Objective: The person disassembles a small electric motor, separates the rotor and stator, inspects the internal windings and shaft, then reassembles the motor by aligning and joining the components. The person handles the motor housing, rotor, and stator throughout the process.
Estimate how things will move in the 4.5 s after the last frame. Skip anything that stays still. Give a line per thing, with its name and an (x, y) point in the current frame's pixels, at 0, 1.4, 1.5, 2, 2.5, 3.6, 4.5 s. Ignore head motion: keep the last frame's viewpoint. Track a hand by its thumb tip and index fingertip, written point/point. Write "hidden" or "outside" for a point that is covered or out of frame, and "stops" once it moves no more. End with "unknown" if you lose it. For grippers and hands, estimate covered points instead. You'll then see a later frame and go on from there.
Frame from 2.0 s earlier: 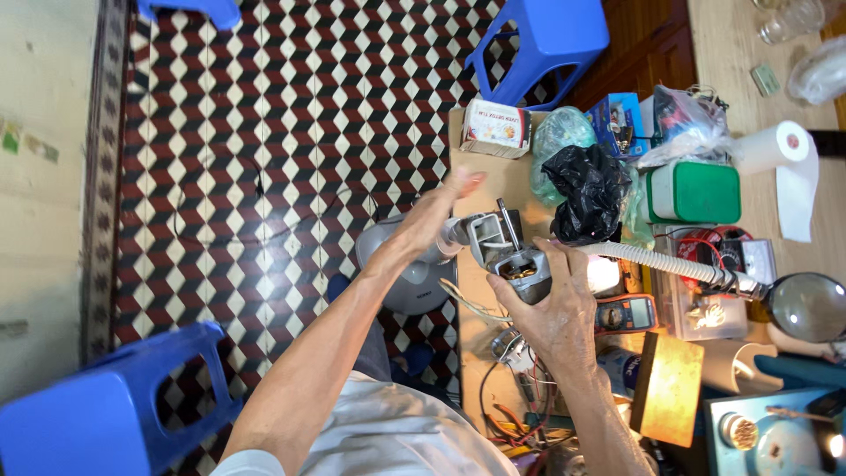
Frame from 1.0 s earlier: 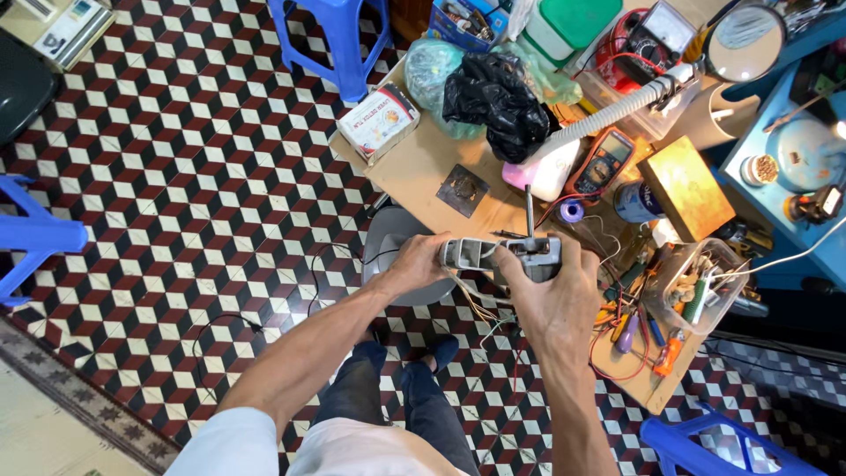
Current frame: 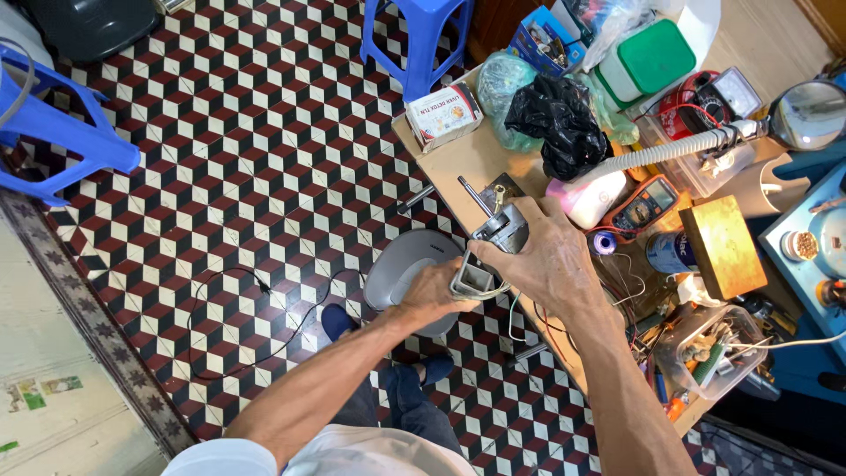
fan motor with shaft and copper windings: (502, 231) (521, 235) (521, 236) (512, 232) (508, 233) (535, 256) (540, 256)
grey fan stand with round base and wires: (423, 278) (445, 286) (441, 287) (426, 271) (440, 292) stops
left hand: (480, 302)/(475, 275) (396, 231)/(432, 219) (395, 229)/(432, 217) (485, 198)/(477, 199) (497, 216)/(498, 225) (505, 233)/(500, 234) (428, 307)/(428, 298)
right hand: (473, 250)/(512, 206) (499, 259)/(527, 198) (497, 262)/(524, 198) (492, 264)/(519, 196) (493, 264)/(517, 196) (602, 238)/(593, 219) (620, 347)/(627, 334)

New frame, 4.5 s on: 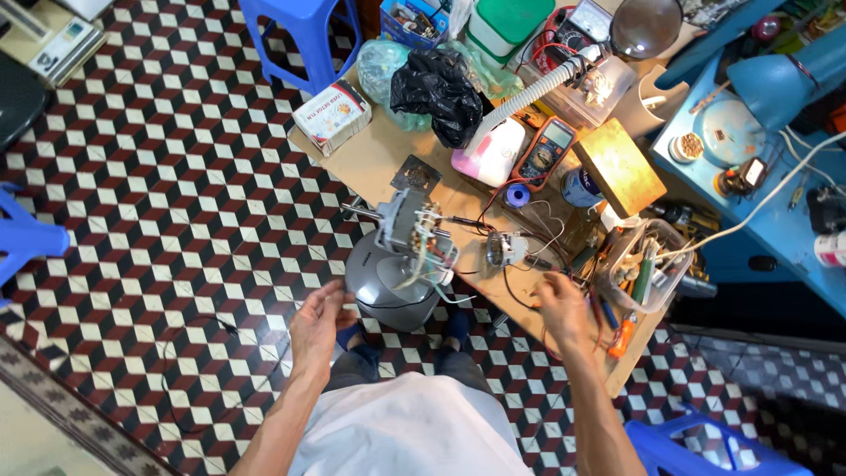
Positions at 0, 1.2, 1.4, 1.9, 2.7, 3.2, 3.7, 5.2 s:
grey metal motor end cover with bracket: (504, 249) (525, 246) (551, 256) (595, 251) (591, 259) (567, 257) (571, 255) (551, 274)
left hand: (336, 294)/(341, 287) (499, 277)/(484, 273) (528, 247)/(523, 249) (570, 228)/(576, 234) (579, 233)/(564, 231) (575, 245)/(538, 240) (568, 236)/(549, 236) (538, 244)/(540, 264)
right hand: (535, 282)/(543, 269) (521, 270)/(537, 220) (551, 283)/(568, 228) (572, 292)/(635, 222) (569, 307)/(630, 238) (619, 310)/(620, 276) (604, 316)/(580, 309) (552, 311)/(570, 241)

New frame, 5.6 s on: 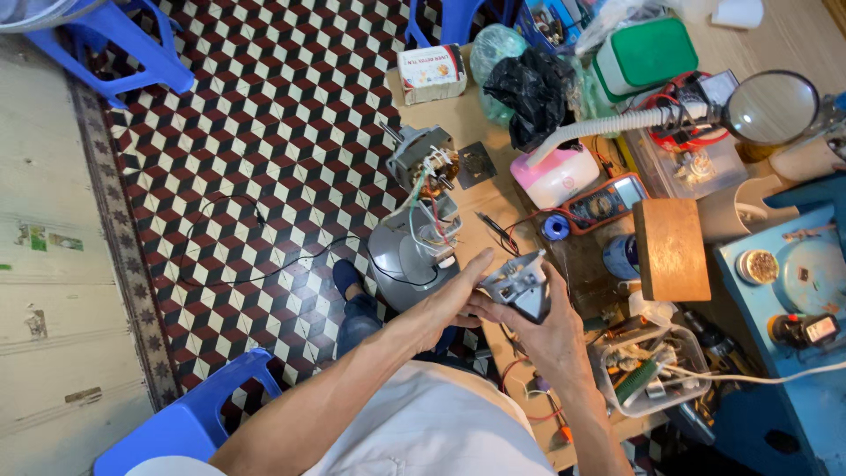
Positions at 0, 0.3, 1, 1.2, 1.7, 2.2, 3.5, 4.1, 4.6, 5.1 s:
grey metal motor end cover with bracket: (518, 286) (499, 276) (471, 299) (447, 313) (427, 329) (452, 320) (446, 286) (437, 277) stops
grey fan stand with round base and wires: (411, 260) (411, 260) (401, 252) (394, 250) stops
left hand: (485, 253)/(504, 297) (409, 276)/(423, 288) (387, 247)/(381, 210) (392, 251)/(392, 220) (415, 249)/(423, 243) (421, 251)/(424, 260) (424, 269)/(429, 271) (419, 263)/(427, 276) (418, 256)/(419, 280) (417, 260)/(427, 255)
right hand: (498, 313)/(548, 268) (472, 296)/(525, 250) (441, 318)/(496, 281) (416, 326)/(475, 293) (396, 339)/(461, 318) (426, 334)/(479, 309) (427, 312)/(467, 272) (424, 304)/(457, 260) (422, 298)/(451, 256) (422, 300)/(458, 260)

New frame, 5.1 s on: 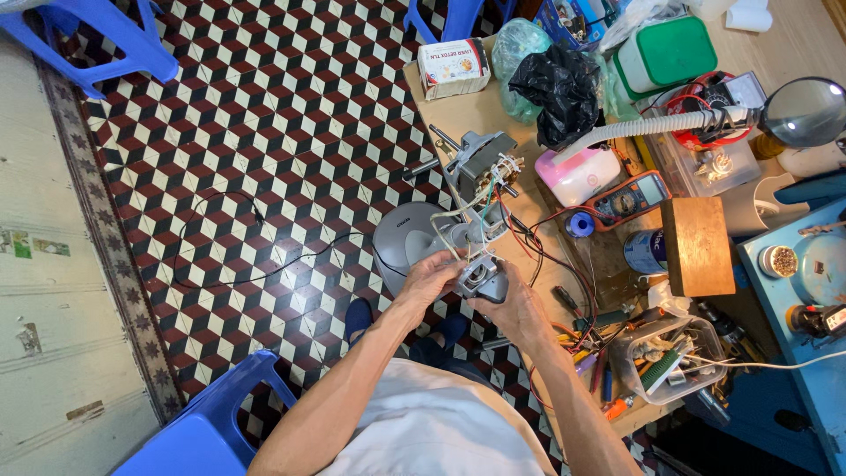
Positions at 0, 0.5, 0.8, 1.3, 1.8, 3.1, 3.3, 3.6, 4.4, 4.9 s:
fan motor with shaft and copper windings: (485, 164) (485, 164) (485, 164) (485, 164) (485, 164) (485, 164) (485, 164) (485, 164) (492, 179) (496, 183)
grey metal motor end cover with bracket: (484, 278) (482, 279) (481, 273) (482, 269) (489, 267) (503, 239) (505, 235) (503, 243) (508, 246) (522, 275)
left hand: (460, 263)/(466, 258) (455, 252)/(466, 262) (458, 256)/(465, 254) (461, 256)/(467, 252) (475, 281)/(467, 268) (430, 396)/(437, 368) (414, 383)/(417, 357) (421, 286)/(417, 245) (484, 190)/(502, 142) (483, 202)/(524, 148)
right hand: (469, 304)/(501, 262) (471, 298)/(484, 279) (467, 297)/(492, 262) (470, 296)/(499, 251) (477, 285)/(509, 248) (476, 256)/(531, 214) (475, 257)/(538, 209) (473, 265)/(537, 214) (472, 263)/(534, 221) (485, 281)/(570, 265)

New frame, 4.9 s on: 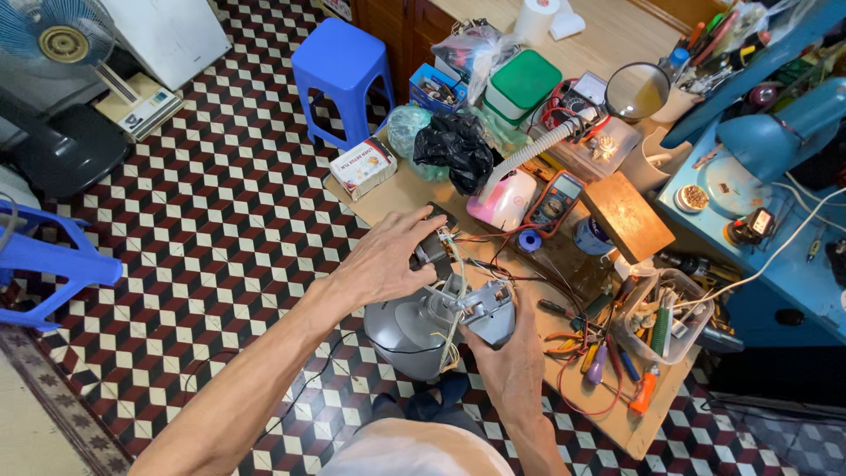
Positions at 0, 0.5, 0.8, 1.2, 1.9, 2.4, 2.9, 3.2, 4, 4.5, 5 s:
fan motor with shaft and copper windings: (431, 251) (440, 261) (431, 264) (435, 275) stops
left hand: (428, 271)/(438, 215) (470, 274)/(475, 245) (471, 273)/(474, 265) (473, 286)/(484, 278) (461, 298)/(473, 297) (464, 300)/(475, 301) (478, 290)/(471, 300) (483, 282)/(473, 294) (483, 289)/(476, 296) (481, 286)/(473, 296) (478, 278)/(471, 294)
right hand: (463, 331)/(521, 286) (459, 331)/(516, 300) (453, 332)/(512, 317) (471, 338)/(535, 318) (472, 342)/(523, 298) (467, 335)/(519, 290) (458, 329)/(505, 290) (474, 328)/(517, 296) (471, 311)/(483, 290) (461, 314)/(476, 316) (469, 348)/(519, 299)

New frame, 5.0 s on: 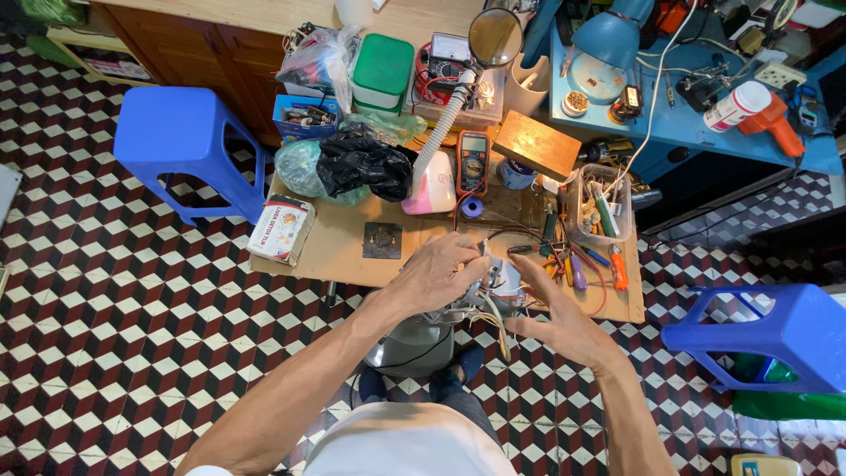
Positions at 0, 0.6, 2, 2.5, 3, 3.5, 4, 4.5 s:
fan motor with shaft and copper windings: (456, 286) (444, 281) (433, 263) (435, 264) (430, 262) (435, 259) (437, 267) (452, 272)
grey metal motor end cover with bracket: (500, 279) (489, 287) (477, 249) (471, 243) (468, 239) (474, 233) (483, 253) (492, 284)
left hand: (484, 264)/(480, 279) (458, 234)/(459, 232) (459, 293)/(416, 225) (474, 303)/(425, 232) (460, 291)/(425, 225) (458, 288)/(426, 225) (456, 298)/(431, 233) (470, 304)/(448, 238)
right hand: (509, 323)/(515, 258) (487, 322)/(484, 260) (496, 272)/(471, 226) (488, 259)/(462, 216) (486, 252)/(459, 216) (486, 251)/(464, 208) (490, 276)/(485, 233) (494, 304)/(503, 264)

